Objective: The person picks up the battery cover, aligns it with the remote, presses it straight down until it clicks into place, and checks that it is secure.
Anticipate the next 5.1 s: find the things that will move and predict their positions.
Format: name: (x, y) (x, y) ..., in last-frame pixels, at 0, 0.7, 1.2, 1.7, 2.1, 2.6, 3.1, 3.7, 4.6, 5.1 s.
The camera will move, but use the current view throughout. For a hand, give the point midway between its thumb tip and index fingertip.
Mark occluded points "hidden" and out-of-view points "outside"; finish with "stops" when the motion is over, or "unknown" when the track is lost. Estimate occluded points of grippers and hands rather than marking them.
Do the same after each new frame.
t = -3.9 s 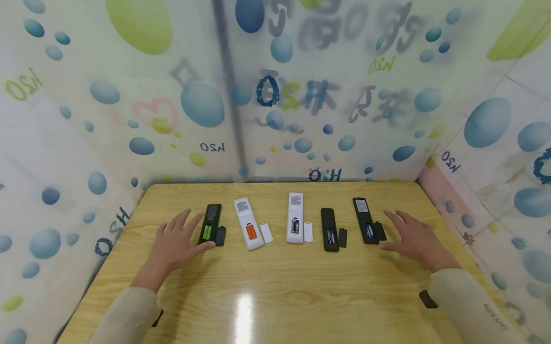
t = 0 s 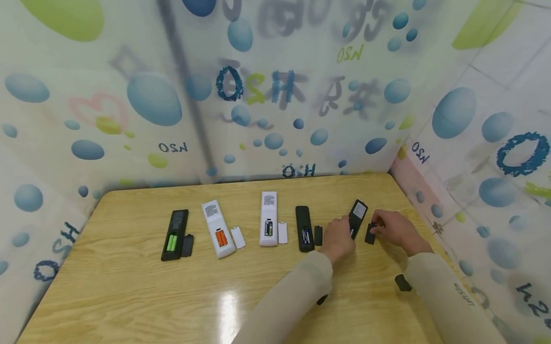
black remote with white label: (355, 221) (354, 225) (338, 204) (302, 197) (274, 203) (263, 216) (265, 235) stops
black battery cover: (371, 233) (370, 234) (359, 229) (335, 225) (313, 225) (299, 235) (295, 245) (291, 247) (269, 255) (267, 256)
left hand: (346, 230) (343, 227) (332, 211) (295, 207) (265, 210) (256, 217) (259, 231) stops
right hand: (368, 228) (367, 228) (357, 222) (331, 219) (308, 220) (293, 229) (291, 239) (288, 241) (265, 249) (264, 251)

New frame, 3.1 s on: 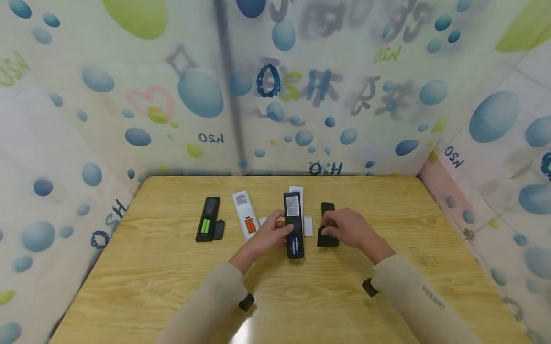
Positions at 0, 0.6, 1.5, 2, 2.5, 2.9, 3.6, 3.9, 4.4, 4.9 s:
black battery cover: (323, 237) (319, 239) (297, 244) (295, 245) stops
right hand: (318, 231) (316, 233) (293, 239) (292, 241) (291, 244) (292, 242) (296, 234) stops

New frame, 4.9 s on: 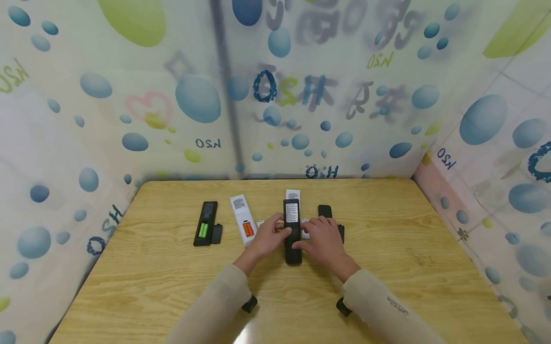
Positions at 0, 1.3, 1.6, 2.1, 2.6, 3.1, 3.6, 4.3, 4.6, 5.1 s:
black remote with white label: (293, 231) (294, 231) (299, 228) (313, 222) (344, 217) (361, 222) (367, 225) stops
black battery cover: (294, 250) (294, 250) (297, 248) (309, 242) (340, 239) (360, 244) (368, 247) stops
left hand: (286, 226) (286, 225) (289, 223) (302, 218) (330, 213) (349, 219) (355, 222) (349, 222) (339, 212) (320, 209)
right hand: (293, 238) (293, 235) (304, 228) (333, 223) (358, 224) (376, 221) (378, 223) (370, 225) (360, 225) (345, 227)

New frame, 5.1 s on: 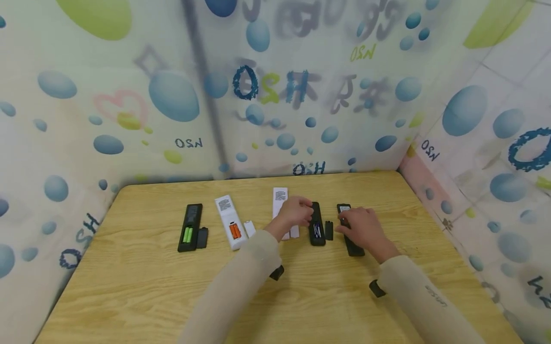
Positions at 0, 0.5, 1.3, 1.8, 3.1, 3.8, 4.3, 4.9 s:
plain black rounded remote: (316, 224) (316, 224) (316, 220) (317, 220) (314, 213) (279, 222) (261, 232) (257, 242)
narrow black battery cover: (329, 230) (329, 230) (330, 231) (332, 232) (336, 229) (315, 235) (300, 237) (290, 239)
left hand: (308, 207) (307, 213) (311, 212) (312, 214) (310, 198) (284, 200) (272, 209) (272, 217)
right hand: (333, 224) (327, 226) (326, 231) (329, 228) (334, 223) (312, 226) (298, 227) (289, 229)

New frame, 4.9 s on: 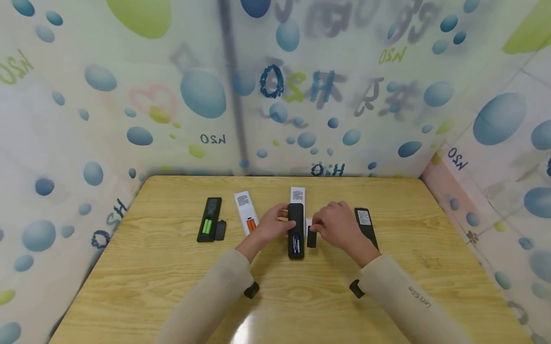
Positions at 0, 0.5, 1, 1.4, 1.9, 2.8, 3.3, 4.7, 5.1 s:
narrow black battery cover: (312, 237) (299, 241) (297, 243) stops
right hand: (307, 228) (295, 232) (292, 235) (292, 237) (292, 237) (294, 237) (299, 231) stops

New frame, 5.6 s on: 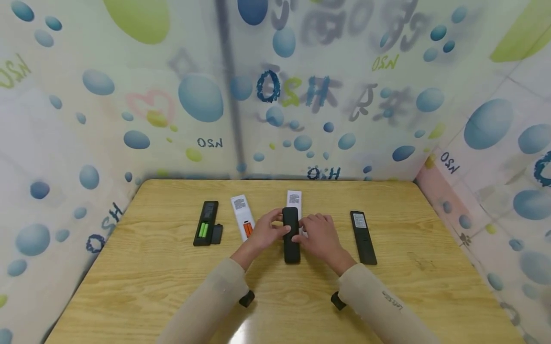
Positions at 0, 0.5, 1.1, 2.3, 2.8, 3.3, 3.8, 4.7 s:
plain black rounded remote: (291, 235) (292, 235) (308, 234) (336, 241) (335, 241) (334, 242) (334, 247) (334, 247)
narrow black battery cover: (292, 249) (292, 249) (309, 248) (338, 254) stops
left hand: (285, 218) (285, 218) (300, 217) (326, 225) (325, 224) (325, 224) (310, 209) (285, 204)
right hand: (291, 233) (291, 234) (321, 226) (349, 226) (346, 227) (342, 226) (329, 227) (306, 229)

